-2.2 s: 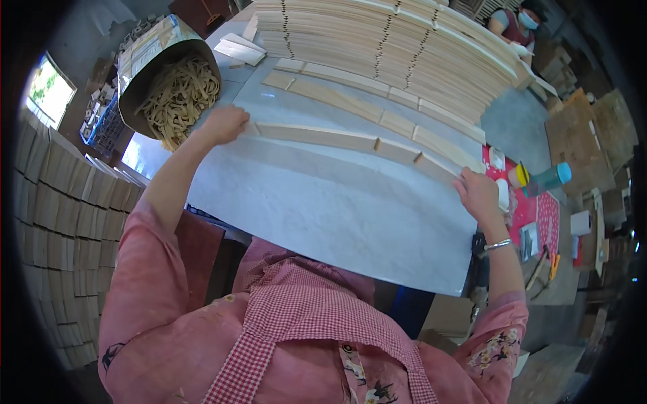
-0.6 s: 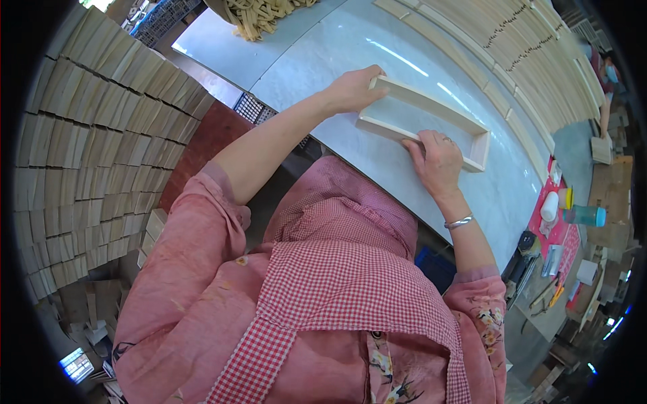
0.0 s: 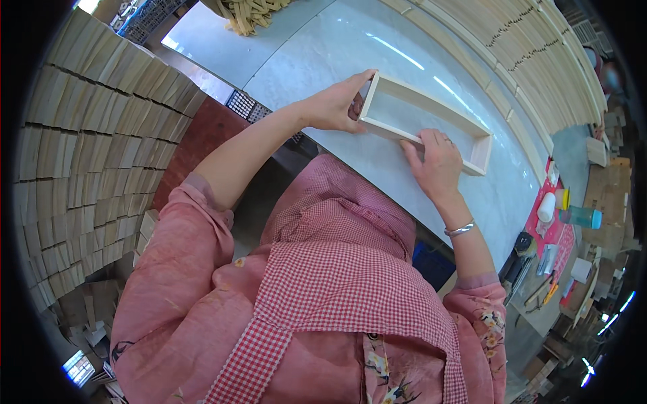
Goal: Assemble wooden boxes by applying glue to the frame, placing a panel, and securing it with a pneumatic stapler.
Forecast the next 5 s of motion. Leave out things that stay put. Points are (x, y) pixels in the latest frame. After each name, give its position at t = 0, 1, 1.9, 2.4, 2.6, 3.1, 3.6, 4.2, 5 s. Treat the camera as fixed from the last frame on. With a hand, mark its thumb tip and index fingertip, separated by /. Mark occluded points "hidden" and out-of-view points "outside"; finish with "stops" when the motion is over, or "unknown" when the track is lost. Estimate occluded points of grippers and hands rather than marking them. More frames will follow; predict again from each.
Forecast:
folding wooden box frame: (427, 123) (430, 122) (406, 121) (420, 135) (426, 138) (427, 136) (425, 136) (427, 137) (434, 141)
tan rubber band: hidden hidden (308, 1) (424, 49) (391, 76) (388, 102) (424, 154) (416, 161) (429, 170)
left hand: (359, 128)/(374, 71) (372, 141)/(379, 80) (366, 142)/(380, 87) (361, 142)/(381, 84) (360, 140)/(374, 79) (363, 139)/(379, 84) (354, 134)/(374, 80) (351, 137)/(371, 83) (364, 111)/(367, 97)
right hand: (402, 141)/(418, 140) (379, 137)/(367, 120) (316, 19)/(315, 15) (420, 55)/(427, 62) (390, 79)/(398, 84) (384, 119)/(388, 121) (460, 203)/(460, 198) (480, 182)/(492, 158) (365, 127)/(385, 121)

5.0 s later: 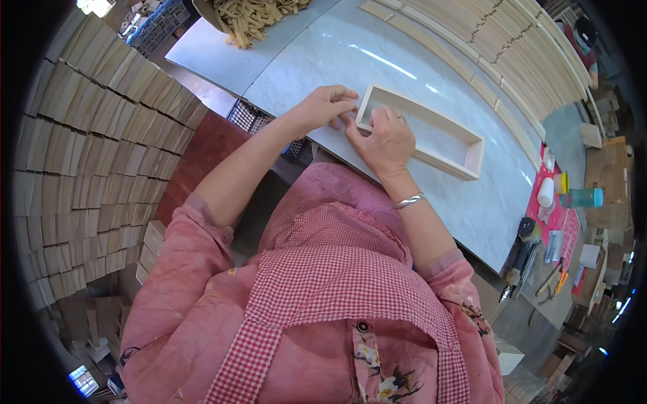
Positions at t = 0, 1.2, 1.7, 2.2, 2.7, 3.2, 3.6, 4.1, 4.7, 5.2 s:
folding wooden box frame: (422, 132) (414, 131) (414, 127) (413, 122) (413, 127) (411, 121) (410, 120) (404, 124) stops
tan rubber band: (420, 161) (416, 158) (401, 149) (402, 149) (402, 149) (397, 144) (393, 142) (353, 123) hidden hidden
left hand: (352, 110)/(355, 98) (340, 116)/(341, 112) (345, 118)/(349, 104) (368, 67)/(362, 82) (368, 68)/(365, 74) (368, 63)/(364, 75) (372, 65)/(366, 69) (440, 172)/(469, 140) (447, 181)/(468, 154) (444, 180)/(464, 152)
right hand: (355, 125)/(373, 118) (376, 138)/(367, 123) (467, 184)/(473, 171) (486, 135)/(480, 150) (479, 134)/(470, 148) (484, 133)/(476, 150) (483, 138)/(476, 152) (464, 158)/(460, 165) (459, 152)/(466, 152) (537, 181)/(548, 184)

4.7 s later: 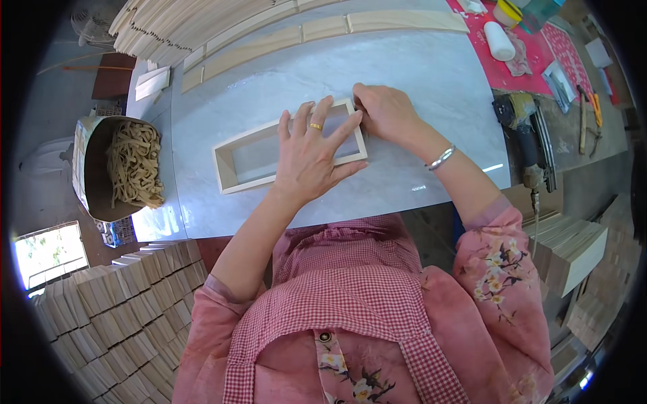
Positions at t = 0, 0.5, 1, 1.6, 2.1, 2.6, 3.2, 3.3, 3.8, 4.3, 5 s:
white glue bottle with red nozzle: (498, 40) (489, 33) (504, 29) (251, 181) (238, 177) (247, 160) (259, 139) (286, 131) (374, 114) (400, 124) (277, 193)
left hand: (362, 163)/(357, 117) (360, 163)/(352, 118) (366, 155)/(353, 109) (340, 194)/(315, 163) (336, 195)/(315, 163) (335, 195)/(312, 162) (333, 197)/(308, 162) stops
right hand: (359, 111)/(366, 105) (479, 41)/(494, 31) (496, 30)/(513, 31) (268, 164)/(275, 129) (255, 165)/(258, 129) unknown

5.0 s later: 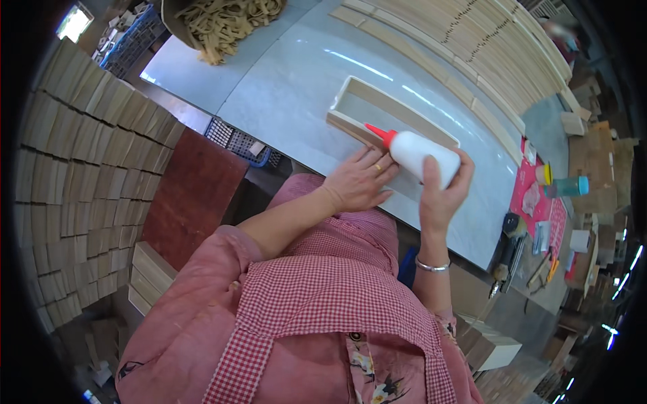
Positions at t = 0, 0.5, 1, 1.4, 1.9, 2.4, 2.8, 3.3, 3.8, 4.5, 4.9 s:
white glue bottle with red nozzle: (423, 157) (399, 138) (455, 182) (481, 210) (498, 208) (534, 177) (528, 184) stops
thin rectangular wooden panel: hidden hidden hidden hidden hidden hidden (495, 359) (508, 353) (532, 346) (394, 116) (392, 117)
left hand: (388, 191)/(396, 162) (391, 191)/(392, 163) (390, 189)/(391, 162) (388, 188)/(389, 161) (381, 189)/(387, 161) (370, 190)/(375, 162) (361, 181)/(367, 156) (366, 179)/(373, 155) (371, 177)/(379, 154) (321, 120)/(317, 108) (328, 117)/(324, 110)
right hand: (429, 160)/(451, 151) (400, 138)/(426, 127) (455, 182)/(478, 176) (484, 208)/(500, 204) (499, 210)/(508, 214) (524, 176)/(531, 186) (525, 205)/(527, 208) (504, 340)/(498, 354) (518, 336)/(516, 353) (421, 152)/(427, 101) (418, 151)/(421, 103)

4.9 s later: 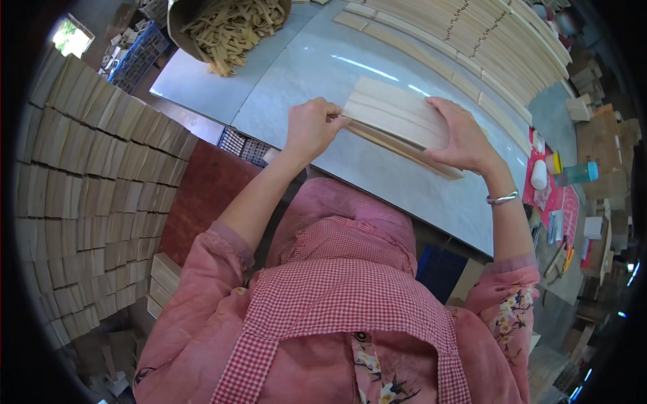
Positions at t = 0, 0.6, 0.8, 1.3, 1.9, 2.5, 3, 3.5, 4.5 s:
folding wooden box frame: (399, 147) (399, 147) (399, 147) (399, 147) (394, 151) (426, 170) (439, 161) (450, 154) (449, 157)
thin rectangular wooden panel: (404, 118) (406, 122) (403, 122) (409, 125) (415, 128) (431, 136) (423, 133) (424, 133) (421, 138)
left hand: (342, 122)/(337, 115) (341, 119)/(337, 116) (338, 121)/(335, 117) (336, 119)/(331, 113) (328, 121)/(325, 115) (423, 166)/(425, 142) (432, 175)/(436, 153) stops
right hand: (431, 150)/(431, 103) (424, 153)/(423, 108) (421, 151)/(419, 108) (466, 177)/(469, 171) (458, 179)/(459, 181) (463, 160)/(466, 153) (456, 149)/(460, 148) (456, 152)/(462, 143) (452, 185)/(453, 188)

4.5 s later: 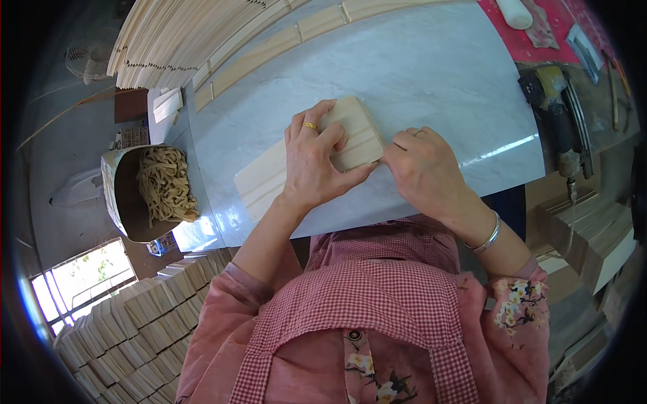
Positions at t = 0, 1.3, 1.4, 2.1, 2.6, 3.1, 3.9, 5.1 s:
folding wooden box frame: (372, 121) hidden hidden hidden hidden hidden hidden (376, 155)
thin rectangular wooden panel: (308, 160) (318, 150) (318, 149) (322, 152) (323, 154) (323, 156) (320, 158) (318, 153)
yellow and black pneumatic stapler: (556, 113) (523, 118) (511, 126) (453, 166) (437, 123) (426, 111) (402, 66) (428, 156)
left hand: (363, 165)/(336, 152) (381, 141)/(361, 112) (381, 140)/(361, 112) (384, 142)/(363, 114) (383, 145)/(364, 118) (383, 148)/(360, 120) (383, 156)/(353, 119) (316, 181)/(281, 141)
right hand: (392, 159)/(395, 162) (518, 157)/(532, 157) (507, 164)/(522, 163) (441, 204)/(455, 206) (427, 166)/(445, 172) (418, 151)/(444, 154) (402, 111)/(424, 100) (417, 198)/(436, 193)

